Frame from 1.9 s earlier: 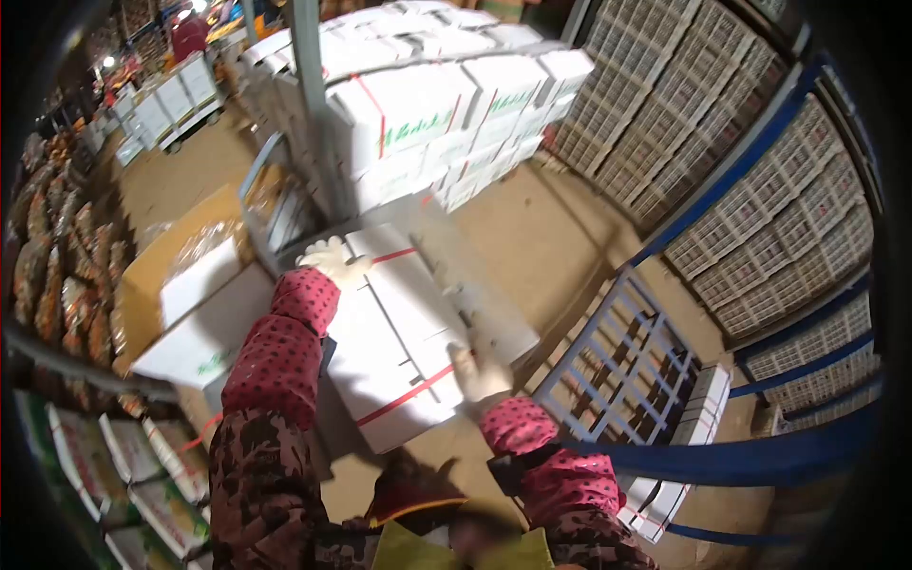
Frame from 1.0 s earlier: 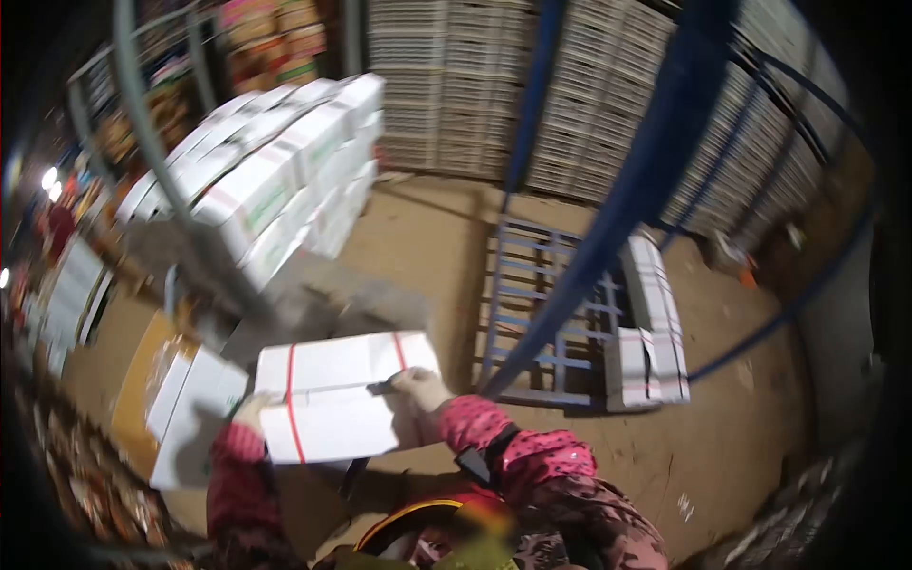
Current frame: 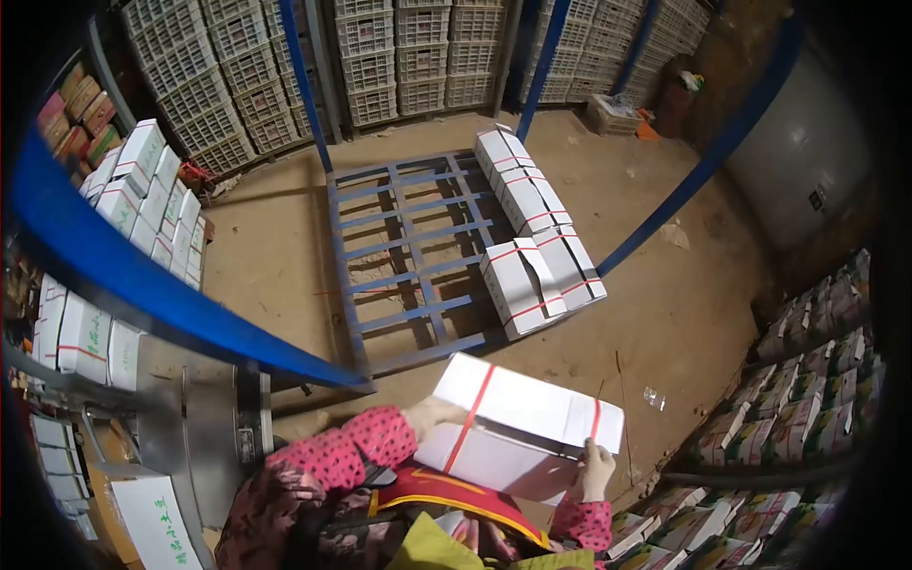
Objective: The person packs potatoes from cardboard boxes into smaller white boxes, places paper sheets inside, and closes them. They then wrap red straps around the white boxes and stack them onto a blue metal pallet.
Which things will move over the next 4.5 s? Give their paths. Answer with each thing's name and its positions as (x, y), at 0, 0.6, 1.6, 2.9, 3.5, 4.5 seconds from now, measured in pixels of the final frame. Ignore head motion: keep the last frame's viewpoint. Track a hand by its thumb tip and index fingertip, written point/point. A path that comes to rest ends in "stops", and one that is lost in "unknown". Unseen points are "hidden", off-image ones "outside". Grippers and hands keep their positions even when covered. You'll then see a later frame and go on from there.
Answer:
white cardboard box with two red straps: (520, 427) (587, 331) (480, 194) (484, 215) stops
left hand: (452, 425)/(473, 420) (571, 278)/(573, 285) (483, 150)/(476, 155) (470, 194)/(467, 191) (341, 355)/(316, 366) (345, 568)/(349, 566)
right hand: (591, 438)/(583, 455) (655, 349)/(647, 357) (504, 194)/(499, 195) (507, 275)/(504, 277) (564, 317)/(567, 316) (262, 481)/(262, 478)

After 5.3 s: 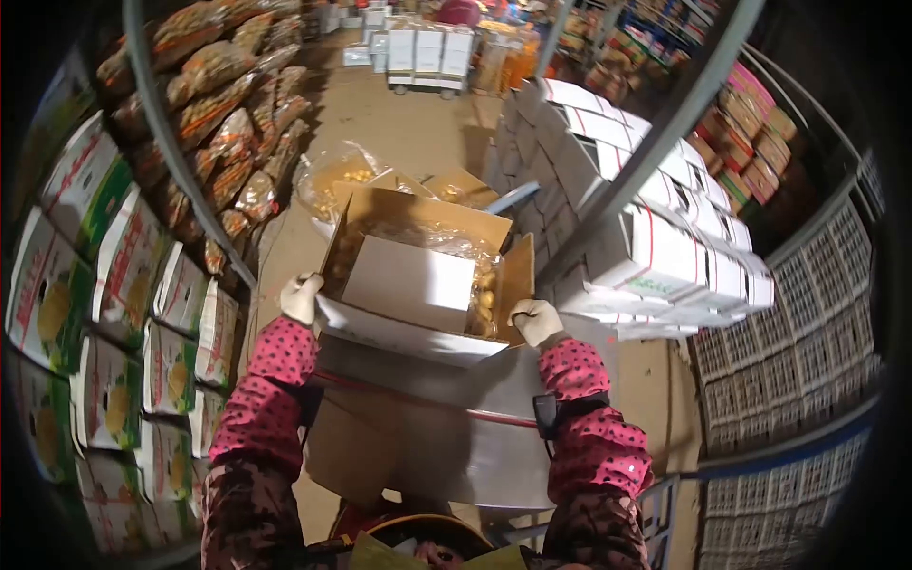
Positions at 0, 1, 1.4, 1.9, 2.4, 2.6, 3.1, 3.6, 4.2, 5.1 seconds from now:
white cardboard box of potatoes: (420, 278) (549, 429) (541, 420) (537, 421) (525, 420) (531, 423) (505, 425) (529, 459) (542, 466) (547, 462)
left hand: (317, 277)/(319, 277) (562, 343)/(575, 298) (606, 397)/(583, 371) (585, 419)/(577, 383) (555, 419)/(559, 378) (575, 438)/(577, 400) (559, 362)/(555, 327) (597, 415)/(587, 395) (418, 480)/(387, 445) (528, 469)/(517, 450)
right hand: (519, 318)/(511, 319) (526, 539)/(529, 541) (534, 491)/(533, 486) (644, 440)/(654, 417) (559, 437)/(577, 406) (561, 440)/(577, 408) (580, 445)/(582, 420) (591, 489)/(599, 461) (551, 493)/(559, 464) (562, 488)/(567, 459)

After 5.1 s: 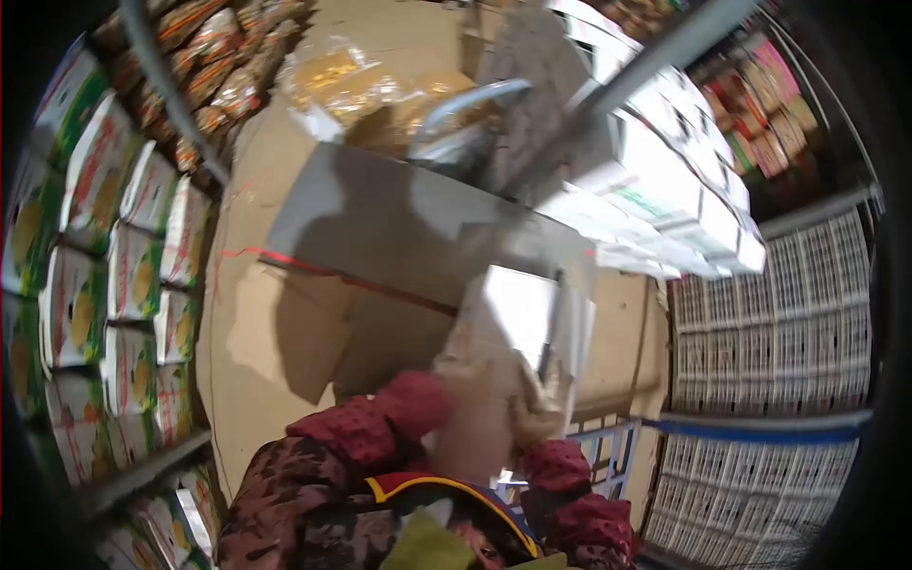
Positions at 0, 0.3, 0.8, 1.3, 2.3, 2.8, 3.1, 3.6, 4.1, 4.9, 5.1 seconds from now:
white cardboard box of potatoes: (506, 370) (524, 365) (517, 366) (512, 357) (527, 381) (543, 379) (543, 380) (542, 375) (547, 373) (544, 372) (534, 375)
red plastic strap: hidden hidden hidden (363, 284) (602, 304) (558, 313) (553, 318) (550, 325) (540, 324) stops
left hand: (482, 372)/(472, 349) (488, 313)/(475, 278) (525, 271)/(521, 276) (372, 251)/(356, 230) (572, 298)/(570, 289) (587, 328)/(596, 311) (590, 334)/(599, 304) (580, 344)/(595, 301) stops
right hand: (516, 396)/(525, 362) (522, 399)/(534, 366) (555, 401)/(556, 375) (524, 399)/(525, 368) (522, 400)/(533, 370) (599, 335)/(601, 324) (601, 356)/(598, 355) (594, 357)/(591, 354) (591, 348)/(592, 342) (573, 353)/(574, 344) (592, 354)/(596, 341)

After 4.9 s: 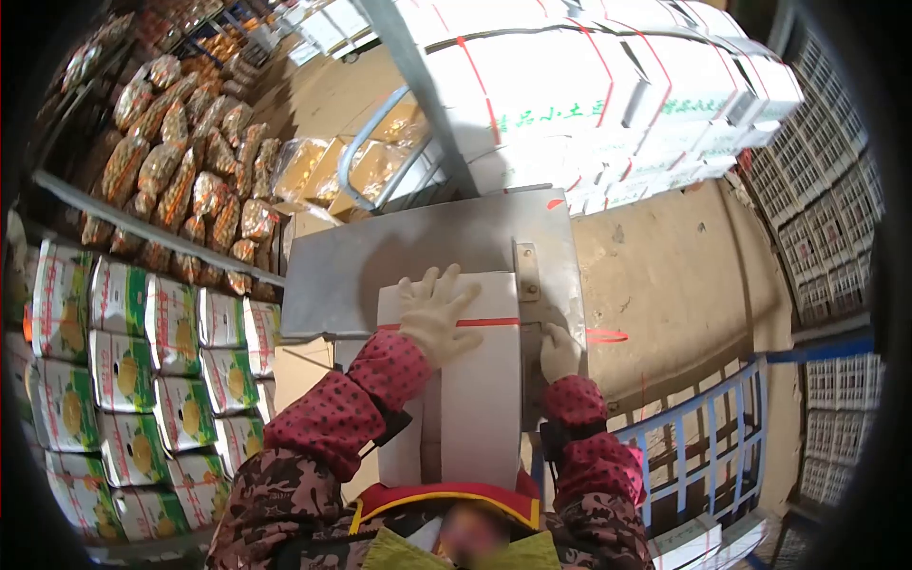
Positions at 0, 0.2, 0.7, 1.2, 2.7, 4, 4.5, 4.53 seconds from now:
white cardboard box of potatoes: (449, 378) (455, 379) (459, 380) (448, 371) (459, 253) (449, 261) stops
red plastic strap: (477, 322) (481, 317) (440, 191) stops
red plastic strap: hidden hidden hidden hidden (287, 330) (484, 206) (471, 224) (471, 223)
left hand: (474, 338)/(475, 287) (470, 335)/(467, 286) (396, 454)/(397, 436) (397, 456)/(408, 448) (272, 320)/(274, 324) (381, 247)/(380, 256) (392, 263)/(392, 261) (392, 262)/(391, 260)
right hand: (547, 335)/(549, 323) (526, 338)/(538, 318) (473, 470)/(514, 429) (480, 470)/(528, 428) (511, 290)/(511, 312) (538, 244)/(540, 227) (481, 153)/(486, 142) (481, 154)/(487, 144)

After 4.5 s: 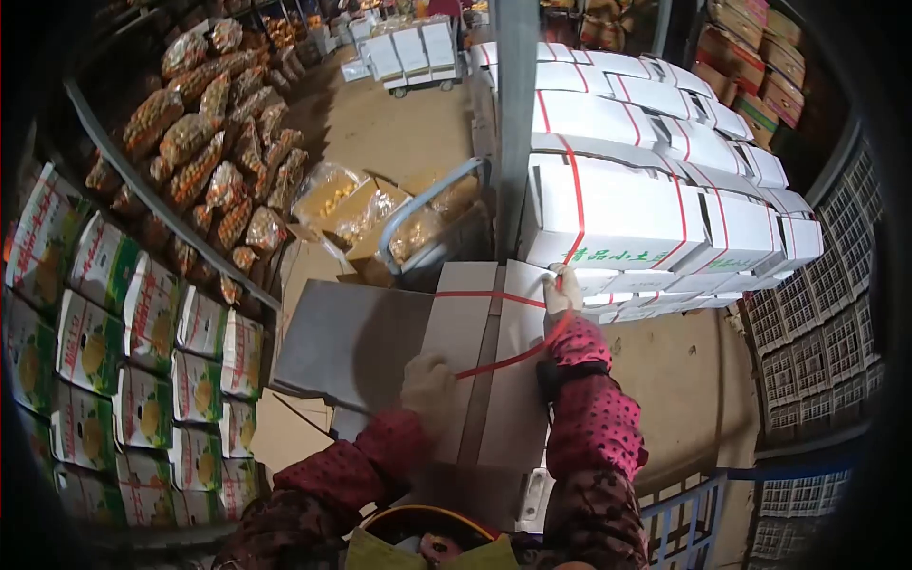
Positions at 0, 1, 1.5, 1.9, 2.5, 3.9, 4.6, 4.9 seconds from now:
red plastic strap: (530, 352) (557, 431) (555, 454) (542, 446) (536, 446) (540, 446) stops
left hand: (449, 377)/(448, 374) (454, 426)/(449, 435) (505, 441)/(499, 444) (523, 461)/(526, 450) (522, 464)/(530, 453) (518, 462)/(527, 449) (528, 456)/(535, 445) (527, 456)/(535, 445)
right hand: (548, 277)/(556, 268) (609, 428)/(605, 423) (571, 452)/(575, 449) (552, 443)/(556, 444) (547, 444)/(551, 442) (548, 445)/(551, 443) (553, 445)/(556, 443) (556, 444)/(559, 440)

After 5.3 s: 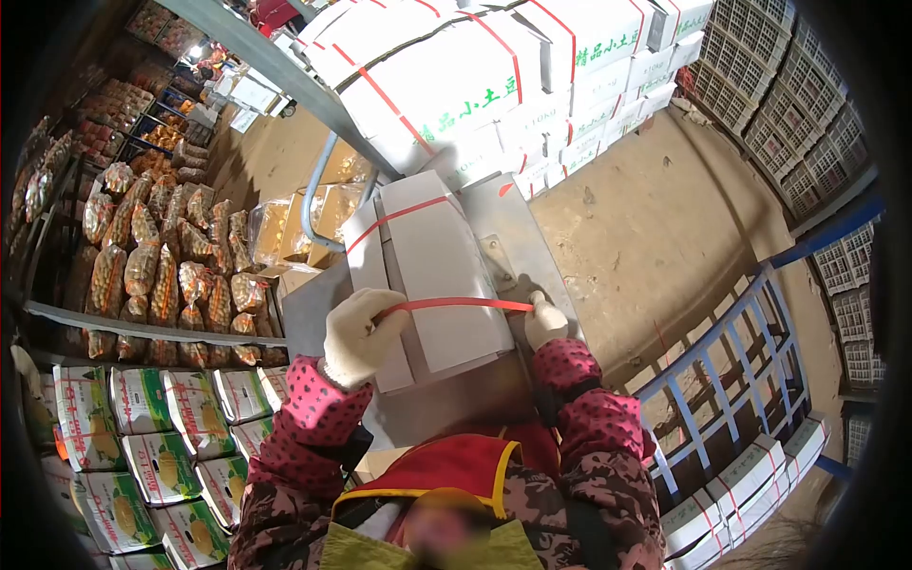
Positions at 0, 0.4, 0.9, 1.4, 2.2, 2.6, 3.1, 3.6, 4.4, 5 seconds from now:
white cardboard box of potatoes: (423, 278) (423, 278) (423, 278) (423, 278) (423, 278) (423, 278) (418, 284) (425, 286) (406, 430) (408, 444)
red plastic strap: (456, 301) (452, 309) (453, 303) (459, 310) (459, 308) (401, 347) stops
left hand: (400, 317)/(400, 302) (402, 316)/(403, 301) (396, 311)/(399, 299) (402, 317)/(404, 301) (406, 314)/(406, 298) (393, 315)/(391, 289) (380, 283)/(376, 254) (380, 216)/(367, 194) (353, 377)/(340, 352) (344, 395)/(352, 395)
right hand: (532, 308)/(532, 301) (522, 320)/(523, 314) (515, 310)/(516, 305) (531, 311)/(533, 306) (512, 314)/(510, 306) (536, 319)/(537, 306) (435, 327)/(450, 292) (433, 327)/(459, 304) (423, 527)/(436, 525) (385, 523)/(396, 513)

